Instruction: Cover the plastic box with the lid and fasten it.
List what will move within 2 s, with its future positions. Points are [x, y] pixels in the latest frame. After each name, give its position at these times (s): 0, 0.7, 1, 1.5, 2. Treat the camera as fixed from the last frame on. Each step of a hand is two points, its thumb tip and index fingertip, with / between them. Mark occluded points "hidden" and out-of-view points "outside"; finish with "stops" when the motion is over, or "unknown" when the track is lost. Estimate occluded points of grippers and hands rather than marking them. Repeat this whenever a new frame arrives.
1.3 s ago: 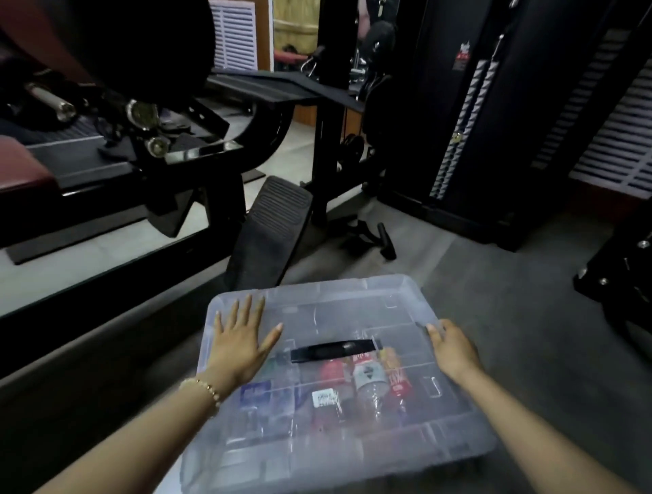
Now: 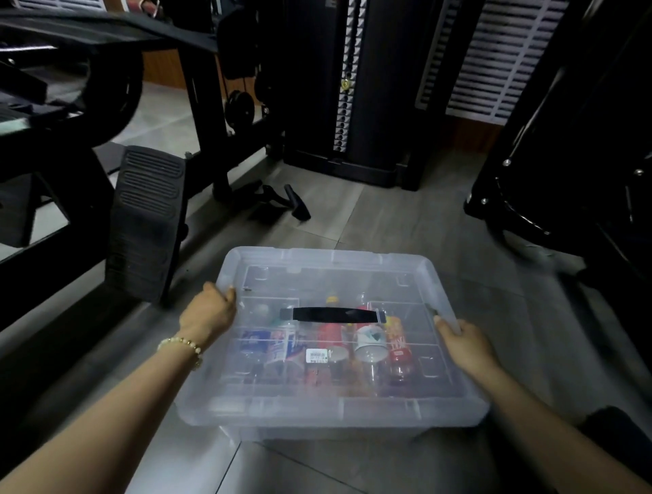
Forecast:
black box latch: hidden [468, 319] [460, 315] [451, 323] [451, 323]
black box latch: hidden hidden hidden [195, 323] [213, 290]
left hand: [230, 286]/[211, 297] [410, 333]/[397, 299] [401, 325]/[393, 294] [213, 326]/[231, 345] [218, 307]/[205, 294]
right hand: [437, 315]/[438, 335] [449, 337]/[458, 320] [445, 331]/[460, 306] [251, 399]/[257, 320] [245, 400]/[258, 318]

